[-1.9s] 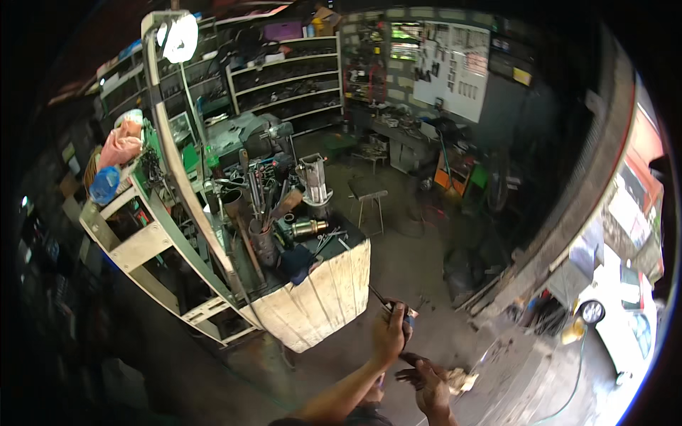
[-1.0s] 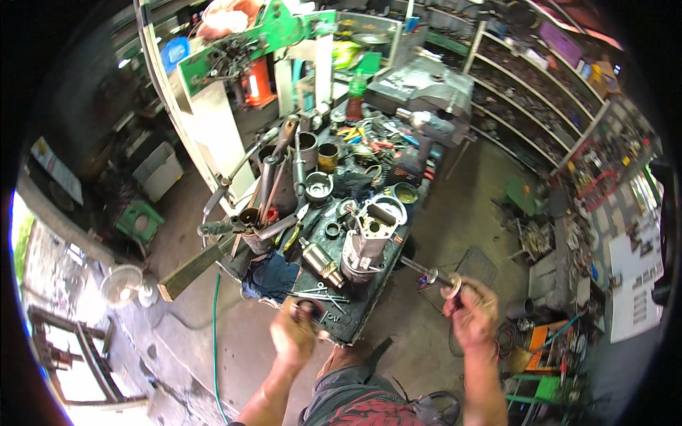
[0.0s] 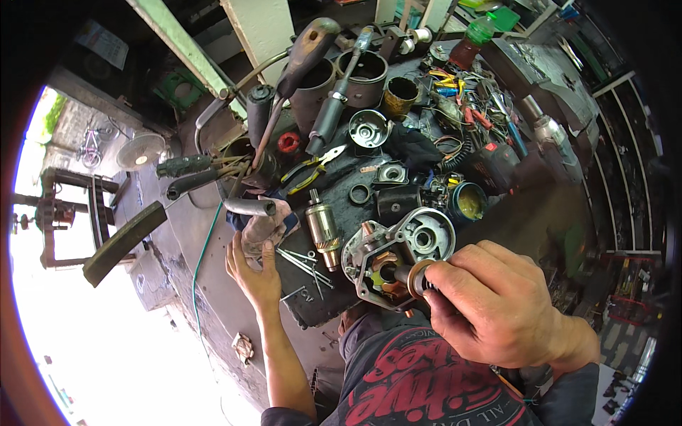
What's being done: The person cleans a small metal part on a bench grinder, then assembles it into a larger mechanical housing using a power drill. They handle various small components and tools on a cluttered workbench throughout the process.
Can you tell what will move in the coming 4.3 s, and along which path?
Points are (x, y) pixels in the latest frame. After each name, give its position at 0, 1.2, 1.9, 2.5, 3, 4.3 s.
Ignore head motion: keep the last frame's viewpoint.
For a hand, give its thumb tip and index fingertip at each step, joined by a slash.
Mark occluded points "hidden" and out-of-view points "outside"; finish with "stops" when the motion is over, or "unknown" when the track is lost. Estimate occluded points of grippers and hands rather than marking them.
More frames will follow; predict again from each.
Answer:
metal solenoid plunger with rod: (413, 277) (394, 284) (387, 283) (387, 287) (409, 278) hidden
aluminium starter motor housing: (396, 261) (393, 263) (390, 261) (397, 258) (424, 248) (483, 213)
left hand: (269, 243)/(237, 234) (423, 318)/(378, 225) (426, 313)/(383, 223) (438, 317)/(377, 218) (405, 267)/(388, 225) (440, 230)/(429, 215)
right hand: (431, 296)/(434, 274) (417, 284)/(390, 208) (428, 283)/(413, 219) (439, 296)/(423, 213) (464, 285)/(444, 198) (536, 185)/(527, 158)

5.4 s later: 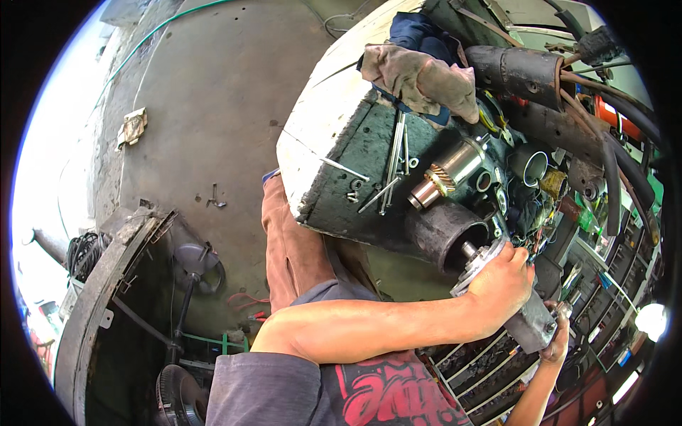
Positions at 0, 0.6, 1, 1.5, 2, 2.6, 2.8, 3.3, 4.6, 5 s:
blue and pinkish-tan rag: (420, 82) (420, 82) (420, 82) (426, 78) (413, 101) (237, 61) (299, 163) (321, 352) (407, 324) (398, 324)
aluminium starter motor housing: (514, 301) (510, 300) (498, 286) (510, 285) stops
pentagonal metal end cover: (500, 196) (500, 196) (500, 196) (500, 196) (500, 196) (500, 196) (499, 190) hidden (403, 342) (374, 351)
black rag: (524, 206) (524, 206) (524, 206) (524, 206) (524, 206) (524, 206) (524, 206) hidden (565, 242) (408, 403)
left hand: (507, 290)/(512, 273) (496, 289)/(509, 270) (462, 275)/(502, 248) (380, 101)/(397, 61) (388, 138)/(377, 95) (220, 66)/(236, 40) (278, 183)/(278, 117) (289, 363)/(314, 306) (366, 360)/(410, 307) (357, 353)/(397, 325)
right hand: (540, 348)/(549, 306) (534, 354)/(543, 303) (546, 360)/(543, 278) (470, 421)/(483, 347) (381, 187)/(459, 70) (548, 345)/(549, 333) (498, 200)/(502, 193) (494, 178)/(496, 172) (578, 262)/(580, 254) (381, 381)/(389, 387)

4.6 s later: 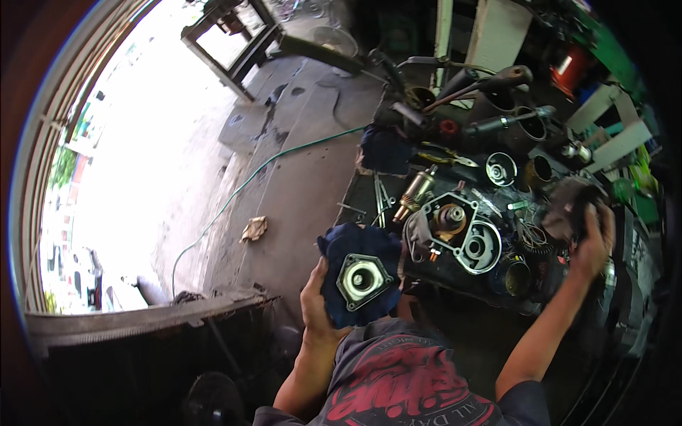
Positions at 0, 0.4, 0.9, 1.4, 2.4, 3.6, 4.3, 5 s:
blue and pinkish-tan rag: (357, 256) (355, 257) (287, 262) (307, 271) (325, 300) (340, 256) (330, 265) (344, 256)
pentagonal metal end cover: (362, 279) (343, 283) (283, 292) hidden hidden (334, 267) hidden hidden
black rag: (570, 209) (350, 303) (312, 288) (318, 306) (351, 339) (361, 274) (377, 295) (352, 277)
left hand: (321, 258)/(356, 242) (320, 259)/(350, 255) (270, 271)/(288, 262) (292, 274)/(307, 267) (306, 310)/(315, 294) (316, 256)/(341, 261) (294, 256)/(321, 256) (313, 273)/(336, 266)
right hand: (585, 210)/(585, 204) (348, 317)/(337, 294) (315, 326)/(289, 292) (312, 321)/(309, 301) (319, 336)/(307, 311) (334, 306)/(327, 291) (335, 322)/(335, 302) (329, 304)/(332, 290)

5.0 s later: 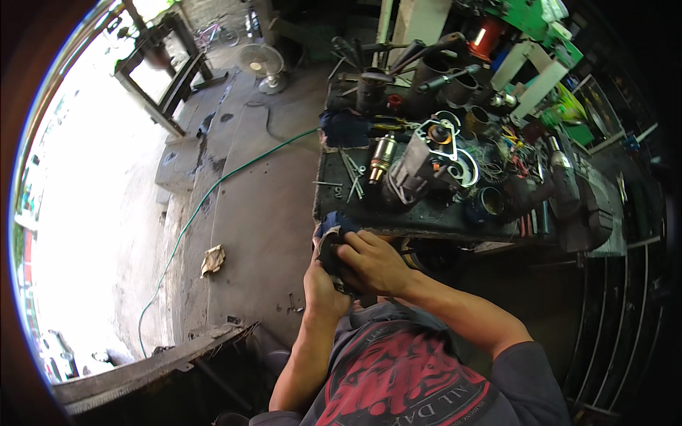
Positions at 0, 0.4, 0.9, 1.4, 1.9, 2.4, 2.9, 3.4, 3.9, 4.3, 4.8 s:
blue and pinkish-tan rag: (335, 227) (331, 219) (369, 191) (342, 106) (356, 125) stops
aluminium starter motor housing: (428, 161) (428, 161) (428, 161) (428, 161) (428, 161) (418, 165) (435, 166) (438, 164) (420, 169) stops
pentagonal metal end cover: hidden hidden (425, 203) (451, 128) (443, 144) (449, 147) (445, 152) (449, 147) stops
black rag: (337, 261) (342, 252) (478, 166) stops
small cover screw: hidden hidden hidden hidden hidden hidden hidden hidden (342, 203) (344, 204) (387, 174)
left hand: (315, 243)/(335, 229) (328, 226)/(337, 221) (385, 176)/(375, 161) (352, 105)/(333, 95) (429, 166)/(424, 120) (448, 163)/(442, 129) (440, 170)/(438, 136) (450, 176)/(444, 140) (459, 173)/(453, 126) (459, 173)/(452, 125) (454, 176)/(448, 126)
right hand: (342, 268)/(342, 250) (358, 248)/(365, 231) (446, 229)/(446, 186) (443, 139)/(445, 117) (442, 157)/(442, 135) (457, 162)/(456, 134) (460, 189)/(458, 131) (455, 226)/(458, 216) (356, 200)/(357, 191) (344, 206)/(350, 204) (431, 237)/(433, 228)

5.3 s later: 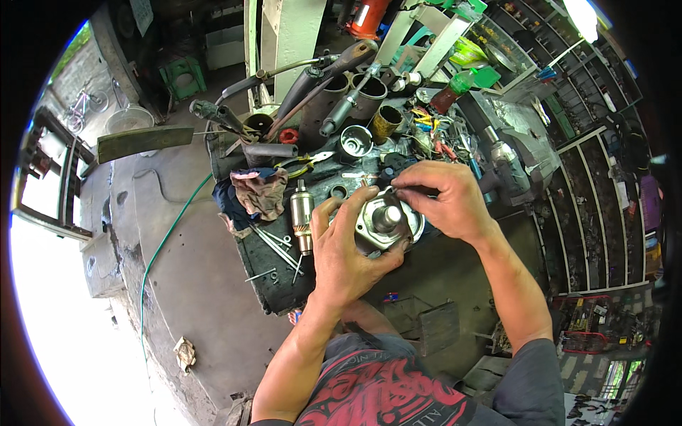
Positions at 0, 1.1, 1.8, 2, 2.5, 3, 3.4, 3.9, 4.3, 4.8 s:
aluminium starter motor housing: (378, 226) (376, 227) (358, 234) (358, 235) (357, 234) (363, 234) (356, 237) stops
small cover screw: (274, 283) (274, 283) (274, 283) (274, 283) (299, 267) (357, 229) (357, 232) (357, 231) (358, 229) hidden
left hand: (393, 245)/(371, 192) (397, 247)/(372, 189) (407, 244)/(386, 189) (411, 243)/(389, 190) (406, 244)/(379, 184) (401, 248)/(367, 180) stops
right hand: (406, 194)/(399, 183) (398, 195)/(398, 182) (408, 271)/(412, 275) (317, 297)/(318, 289) (305, 305)/(310, 300) (381, 224)/(376, 217) (373, 225)/(373, 214) (375, 226)/(374, 211) stops

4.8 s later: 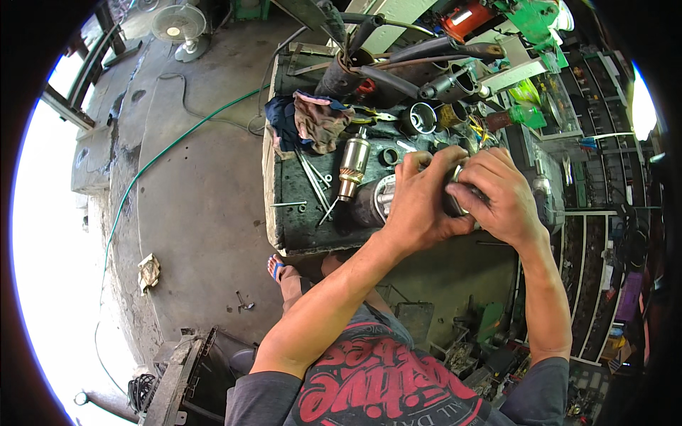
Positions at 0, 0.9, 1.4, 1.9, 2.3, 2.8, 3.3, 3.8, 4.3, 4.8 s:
aluminium starter motor housing: (421, 196) (420, 196) (419, 194) (421, 195) (423, 196) (423, 197) (450, 191) (456, 195) (448, 190) (445, 189)
pentagonal metal end cover: (459, 189) (460, 192) (458, 192) (467, 193) (473, 190) (472, 193) (460, 188) stops
left hand: (461, 221)/(459, 151) (463, 218)/(460, 163) (462, 214)/(458, 168) (466, 221)/(457, 160) (471, 218)/(464, 172) (470, 214)/(464, 171) (456, 214)/(456, 174) (445, 211)/(452, 175) (453, 216)/(454, 178) (446, 214)/(449, 175)
right hand: (456, 193)/(460, 175) (460, 189)/(464, 182) (463, 193)/(462, 182) (460, 191)/(463, 178) (446, 251)/(446, 253) (327, 211)/(323, 208) (424, 281)/(429, 270) (471, 227)/(478, 215) (475, 219)/(481, 214) (473, 219)/(477, 210)

